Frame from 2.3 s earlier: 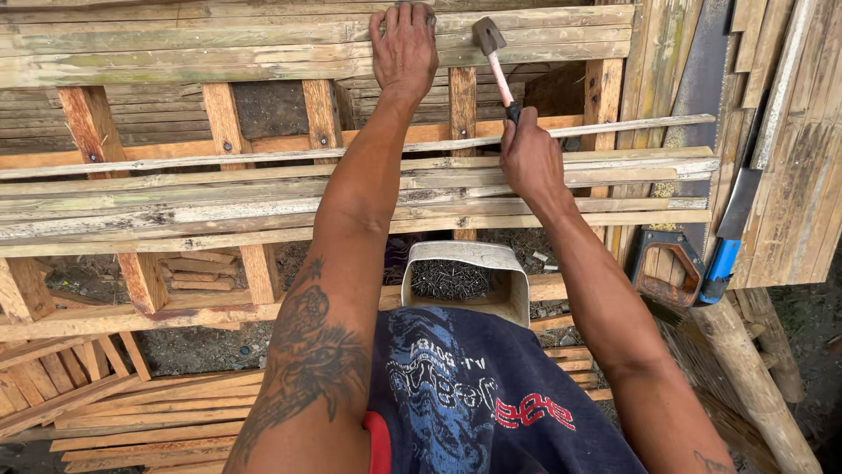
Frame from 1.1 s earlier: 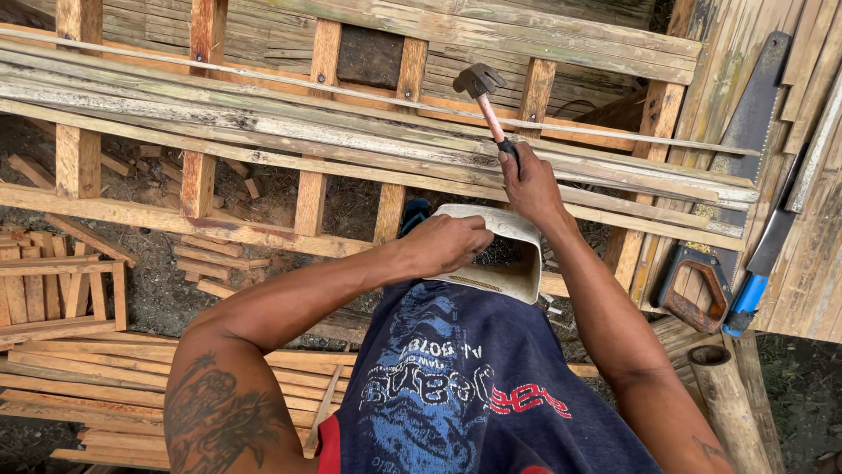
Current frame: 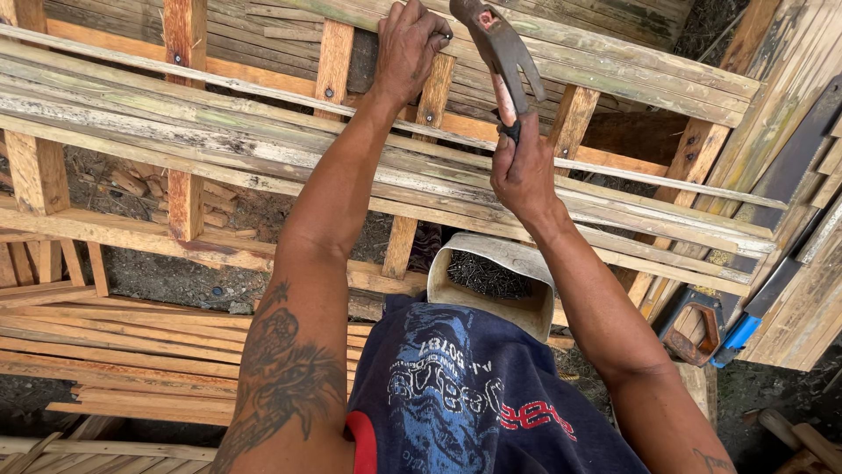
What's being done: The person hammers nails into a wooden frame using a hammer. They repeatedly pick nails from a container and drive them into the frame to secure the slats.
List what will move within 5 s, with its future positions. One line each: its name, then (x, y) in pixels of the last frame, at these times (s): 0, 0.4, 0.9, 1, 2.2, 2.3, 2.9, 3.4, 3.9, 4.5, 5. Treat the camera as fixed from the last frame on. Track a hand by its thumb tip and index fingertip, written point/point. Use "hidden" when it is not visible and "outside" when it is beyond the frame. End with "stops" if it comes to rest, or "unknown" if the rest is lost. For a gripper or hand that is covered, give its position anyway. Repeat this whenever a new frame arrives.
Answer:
claw hammer: (501, 79) (499, 93) (508, 45) (520, 66) (426, 191) (419, 184) (347, 107) (433, 85) (382, 25) (375, 36) (414, 5)
white plastic nail container: (492, 283) (492, 283) (492, 283) (492, 283) (492, 283) (492, 283) (374, 273) (393, 262) stops
left hand: (447, 36)/(445, 33) (427, 32)/(440, 6) (418, 38)/(432, 3) (418, 39)/(431, 3) (464, 273)/(469, 261) (462, 271)/(464, 262) (373, 281)/(384, 272) (357, 2)/outside (363, 2)/outside outside (331, 1)/outside
right hand: (499, 117)/(506, 116) (511, 112)/(518, 104) (508, 97)/(513, 93) (508, 106)/(514, 98) (444, 231)/(464, 225) (438, 229)/(458, 222) (366, 169)/(386, 169) (435, 137)/(443, 140) (400, 92)/(409, 93) (390, 83)/(405, 91) (408, 82)/(417, 82)

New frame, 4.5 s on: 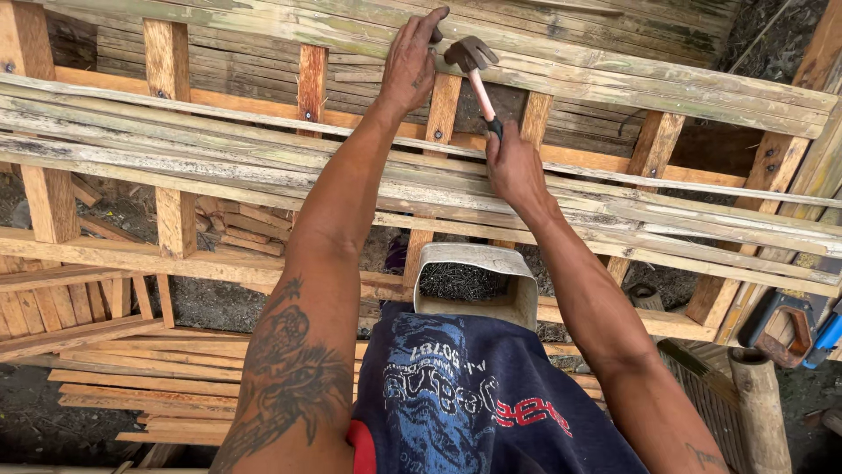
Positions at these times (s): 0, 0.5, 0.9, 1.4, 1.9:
claw hammer: (479, 87) (518, 60) (513, 68) (469, 136) (444, 146)
left hand: (425, 46)/(443, 2) (418, 51)/outside (443, 80)/(455, 52) (470, 279)/(469, 269) (472, 287)/(464, 286)
right hand: (494, 128)/(502, 132) (510, 126)/(514, 125) (515, 136)/(521, 141) (483, 183)/(490, 185) (460, 188)/(469, 194)

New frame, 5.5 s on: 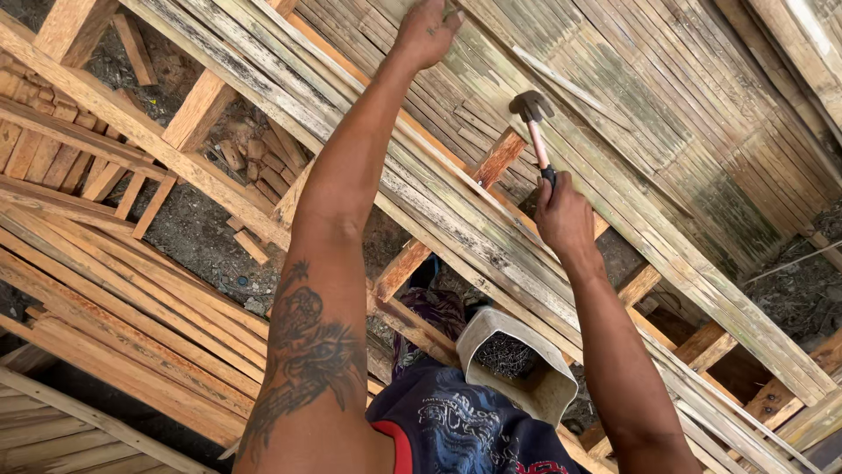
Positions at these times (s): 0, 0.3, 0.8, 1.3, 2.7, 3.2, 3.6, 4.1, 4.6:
claw hammer: (537, 137) (571, 215) (565, 271) (574, 248) (646, 169) (575, 142) (571, 172) (612, 311) (637, 359)
white plastic nail container: (516, 363) (516, 363) (516, 363) (516, 363) (516, 363) (516, 363) (516, 363) (493, 362) (530, 419)
right hand: (543, 180)/(552, 188) (570, 255)/(573, 259) (559, 310)/(560, 314) (567, 289)/(564, 294) (607, 193)/(606, 193) (572, 189)/(580, 194) (571, 209)/(581, 206) (584, 334)/(590, 337) (612, 382)/(628, 378)

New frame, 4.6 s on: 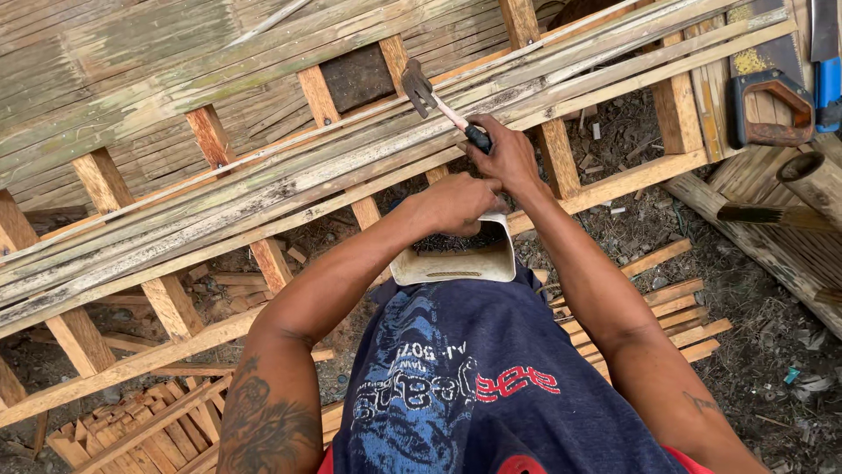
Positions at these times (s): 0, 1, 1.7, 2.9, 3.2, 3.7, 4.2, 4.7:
claw hammer: (446, 111) (526, 38) (524, 37) (511, 62) (496, 76) (507, 109) (510, 63) (548, 50)
white plastic nail container: (454, 250) (452, 217) stops
thin greenish bamboo slat: (329, 128) (305, 115) (302, 113) (291, 100) stops
long yellowish bamboo slat: (360, 192) (360, 192) (360, 192) (360, 192) (360, 192) (317, 204) (327, 202) (338, 185)
left hand: (470, 225)/(501, 213) (415, 70)/(409, 75) (438, 109)/(425, 104) (443, 127)/(436, 109) (439, 103)/(434, 89) (439, 136)/(446, 109) (442, 121)/(447, 97) (441, 114)/(441, 97)
right hand: (459, 149)/(471, 127) (522, 85)/(537, 71) (525, 85)/(533, 78) (535, 96)/(541, 86) (522, 103)/(525, 81) (531, 134)/(540, 124) (531, 102)/(541, 91) (545, 96)/(563, 97)

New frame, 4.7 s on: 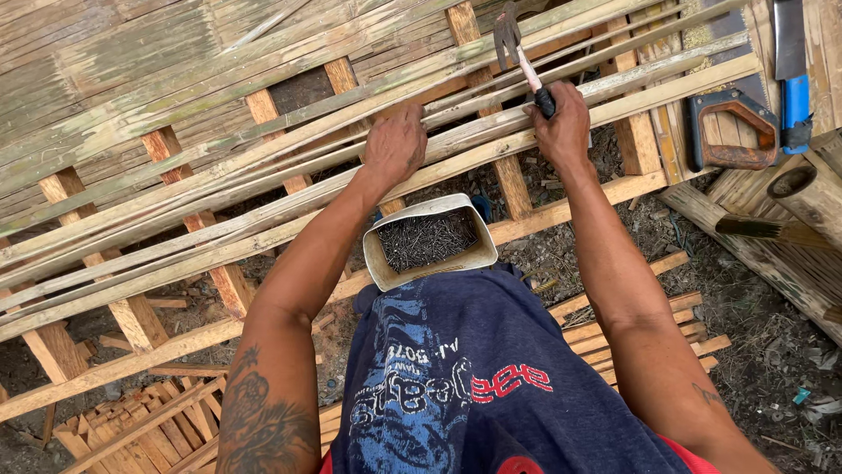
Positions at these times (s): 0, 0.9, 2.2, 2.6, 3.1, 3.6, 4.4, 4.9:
claw hammer: (525, 65) (525, 94) outside outside (438, 79) (467, 92) outside outside
pale bamboo slat: (297, 169) (293, 175) (263, 66) (254, 63) (254, 72) (254, 72) (309, 59) (311, 55)
left hand: (416, 134)/(416, 117) (424, 139)/(424, 129) (344, 56)/(352, 33) (343, 47)/(351, 28) (437, 231)/(439, 226) (443, 237)/(448, 236) outside outside
right hand: (524, 112)/(542, 113) (526, 128)/(540, 122) (434, 23)/(439, 4) (437, 14)/outside (447, 126)/(455, 107) (466, 137)/(478, 123) (582, 36)/(592, 31) (585, 8)/outside

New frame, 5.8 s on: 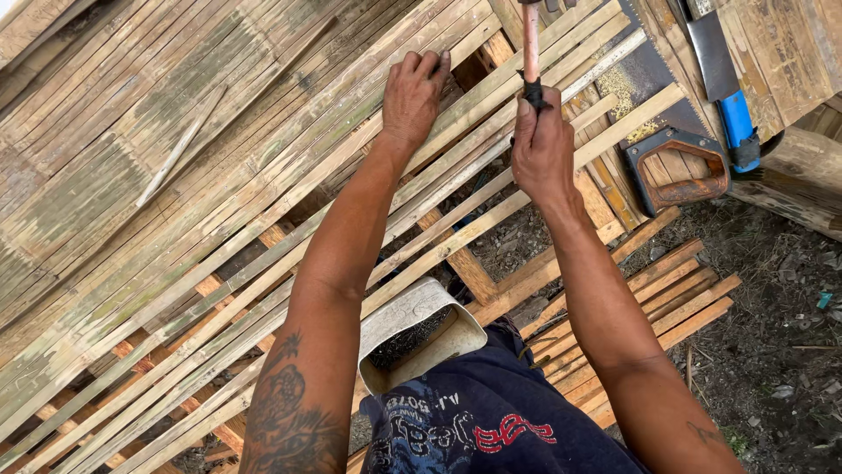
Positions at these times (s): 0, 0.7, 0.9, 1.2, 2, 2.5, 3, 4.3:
claw hammer: (530, 46) (545, 44) (506, 32) (514, 101) (422, 228) (444, 193) (438, 166) (510, 142)
pale bamboo slat: (267, 220) (267, 218) (262, 207) (216, 282) stops
left hand: (431, 76)/(451, 47) (431, 78)/(447, 51) (437, 68)/(443, 52) (462, 196)/(461, 190) (448, 327)/(449, 316) (466, 349)/(462, 332) (374, 134)/(371, 129) (345, 152)/(323, 96)
right hand: (524, 111)/(524, 109) (520, 104)/(520, 101) (508, 90)/(518, 94) (509, 162)/(511, 163) (448, 268)/(457, 259) (462, 236)/(471, 230) (458, 210)/(464, 203) (459, 199)/(453, 187)

